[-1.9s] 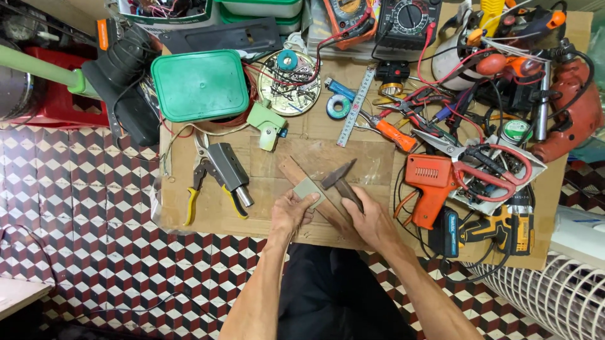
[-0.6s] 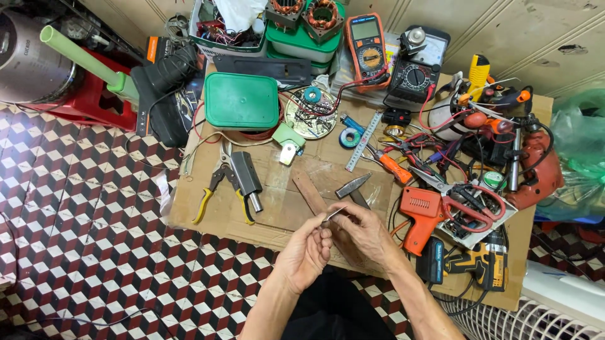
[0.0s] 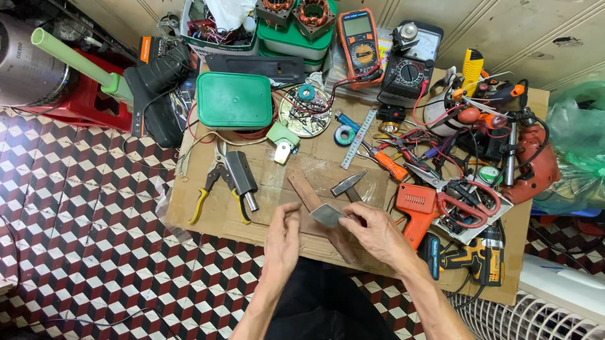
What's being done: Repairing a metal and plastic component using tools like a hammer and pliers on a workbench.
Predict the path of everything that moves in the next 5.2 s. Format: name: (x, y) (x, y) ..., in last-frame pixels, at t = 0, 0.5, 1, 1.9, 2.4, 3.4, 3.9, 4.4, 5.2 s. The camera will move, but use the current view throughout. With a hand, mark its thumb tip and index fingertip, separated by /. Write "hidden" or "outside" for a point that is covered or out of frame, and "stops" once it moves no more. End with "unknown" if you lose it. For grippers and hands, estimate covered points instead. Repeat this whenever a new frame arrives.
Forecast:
small grey metal plate: (327, 215) (331, 226) (329, 220) (316, 187) (325, 165) (383, 159) (409, 152) (418, 134) (345, 154)
blue-handled pliers: hidden hidden hidden hidden hidden hidden hidden (478, 51) (525, 46)
left hand: (298, 214)/(303, 209) (321, 221)/(324, 218) (323, 224)/(328, 216) (321, 187)/(325, 185) (325, 163)/(326, 175) (378, 151)/(380, 166) (406, 145)/(402, 146) (424, 138)/(416, 132) (351, 158)/(348, 152)
right hand: (342, 221)/(343, 217) (345, 219)/(340, 223) (347, 216)/(345, 213) (388, 228)/(397, 212) (478, 196)/(503, 182) (500, 104)/(518, 84) (482, 67)/(475, 58) (493, 48)/(496, 40) (586, 39)/(603, 27)

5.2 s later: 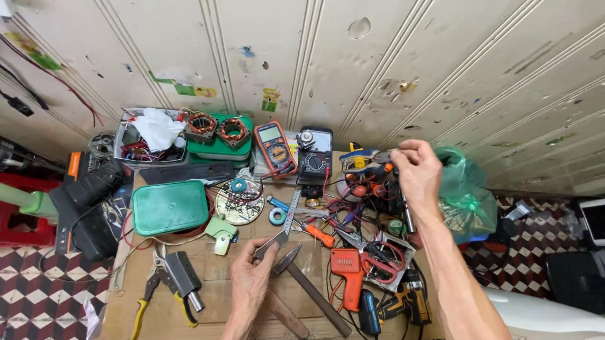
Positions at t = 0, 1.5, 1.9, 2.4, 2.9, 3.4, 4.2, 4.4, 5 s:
small grey metal plate: (271, 246) (188, 251) (196, 253) (195, 264) (192, 269) (189, 270) (188, 278) (188, 278) (200, 280)
blue-handled pliers: (367, 157) (211, 311) (214, 299) (197, 295) (199, 294) (191, 296) (175, 327) (177, 327) (210, 323)
left hand: (276, 248)/(274, 243) (185, 260)/(201, 251) (193, 263)/(205, 250) (195, 265)/(208, 255) (194, 269)/(209, 266) (192, 277)/(202, 267) (196, 287)/(204, 277) (195, 287)/(207, 279) (208, 291)/(214, 288)
right hand: (394, 152)/(401, 145) (248, 305)/(241, 308) (240, 302)/(246, 294) (239, 299)/(236, 266) (243, 298)/(237, 265) (252, 299)/(235, 260) (223, 324)/(225, 329) (225, 324)/(230, 335) (246, 324)/(251, 332)

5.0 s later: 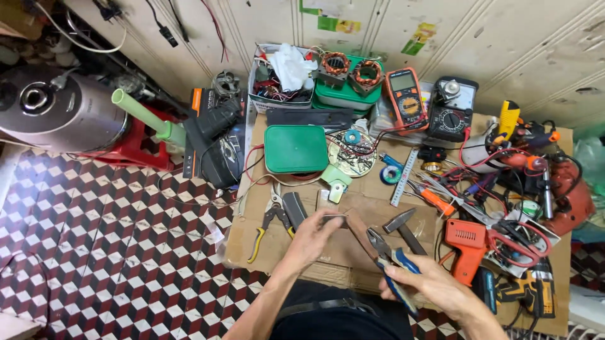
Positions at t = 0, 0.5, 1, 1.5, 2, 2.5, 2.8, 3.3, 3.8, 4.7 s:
small grey metal plate: (333, 216) (337, 237) (362, 237) (346, 207) (365, 206) (395, 212) (402, 221) (392, 225) (365, 218) (324, 181)
blue-handled pliers: (391, 262) (383, 228) stops
dark grey plastic housing with metal tube: (295, 211) (295, 211) (297, 216) (329, 200) (365, 201) (391, 216) (400, 225) (388, 226) (362, 215) (343, 208)
left hand: (344, 229)/(344, 227) (327, 231)/(335, 231) (304, 205)/(279, 203) (331, 209)/(328, 191) (345, 205)/(348, 181) (382, 244)/(370, 188) (385, 252)/(376, 196) (375, 252)/(369, 199) (364, 228)/(349, 193) (317, 178)/(332, 175)
right hand: (387, 268)/(385, 276) (334, 245)/(328, 239) (373, 233)/(355, 231) (340, 220)/(357, 192) (355, 222)/(382, 190) (378, 235)/(408, 202) (378, 243)/(412, 209) (368, 245)/(401, 211) (357, 234)/(383, 205) (341, 268)/(367, 215)

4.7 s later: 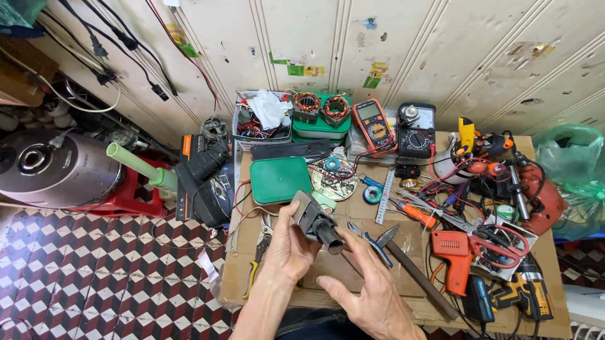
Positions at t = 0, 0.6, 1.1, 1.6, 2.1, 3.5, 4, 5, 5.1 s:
small grey metal plate: (302, 205) (326, 217) (328, 218) (327, 216) (300, 231) (335, 207) (335, 212) (344, 215) (341, 215)
blue-handled pliers: (370, 242) (370, 242) (370, 242) (370, 242) (370, 242) (366, 253) (364, 255) stops
dark grey plastic housing with metal tube: (318, 225) (338, 238) (339, 238) (342, 238) (308, 241) (298, 259) stops
left hand: (295, 202)/(310, 199) (323, 211)/(337, 218) (325, 213)/(338, 219) (321, 214)/(335, 219) (304, 232)/(282, 221) (339, 215)/(339, 209) (336, 220)/(340, 217) (340, 219)/(349, 224) (340, 219)/(348, 223)
right hand: (322, 282)/(340, 229) (321, 247)/(340, 206) (320, 249)/(343, 206) (321, 256)/(347, 205) (382, 255)/(391, 245) (358, 263)/(355, 259) (354, 266)/(355, 267) (352, 269)/(351, 260) (351, 269)/(350, 263)

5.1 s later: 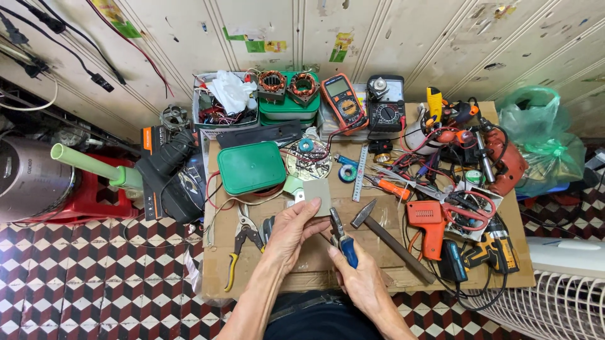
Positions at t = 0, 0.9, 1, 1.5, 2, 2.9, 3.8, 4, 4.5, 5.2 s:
small grey metal plate: (317, 196) (308, 202) (309, 204) (311, 212) (315, 216) (308, 235) (309, 229) (308, 229) (312, 228) (321, 218)
blue-handled pliers: (342, 239) (338, 243) (339, 244) (338, 248) (341, 251) (327, 269) (334, 258) (333, 257) (332, 257) (335, 251)
left hand: (315, 202)/(325, 204) (304, 195)/(313, 193) (304, 196)/(316, 200) (311, 202)/(319, 202) (315, 203)/(323, 211) (312, 205)/(310, 233) (318, 218)/(319, 233) (317, 219)/(319, 232) (314, 208)/(317, 226) (311, 211)/(327, 220)
right hand: (331, 250)/(330, 244) (334, 254)/(342, 266) (335, 256)/(341, 264) (337, 260)/(337, 243) (336, 265)/(349, 266) (320, 277)/(332, 274) (331, 272)/(341, 266) (332, 270)/(340, 263) (323, 267)/(335, 273) (329, 260)/(340, 257)

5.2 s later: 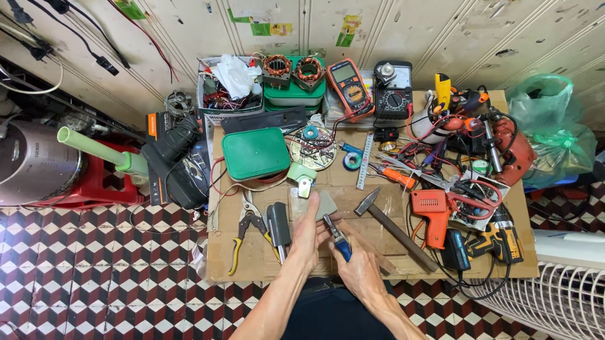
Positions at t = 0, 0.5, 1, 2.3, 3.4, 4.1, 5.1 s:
small grey metal plate: (324, 205) (325, 205) (326, 202) (355, 189) (345, 210) (361, 204) (359, 207)
blue-handled pliers: (337, 238) (337, 239) (338, 236) (381, 220) (375, 230) (394, 221) (392, 225)
left hand: (314, 197)/(330, 207) (315, 197)/(328, 208) (317, 194)/(330, 204) (355, 183)/(367, 182) (341, 201)/(345, 205) (362, 198)/(370, 197) (356, 198)/(363, 199)
right hand: (331, 246)/(343, 244) (334, 246)/(344, 243) (334, 245)/(345, 236) (378, 230)/(381, 216) (383, 239)/(389, 228) (395, 233)/(393, 216) (394, 236)/(404, 228)

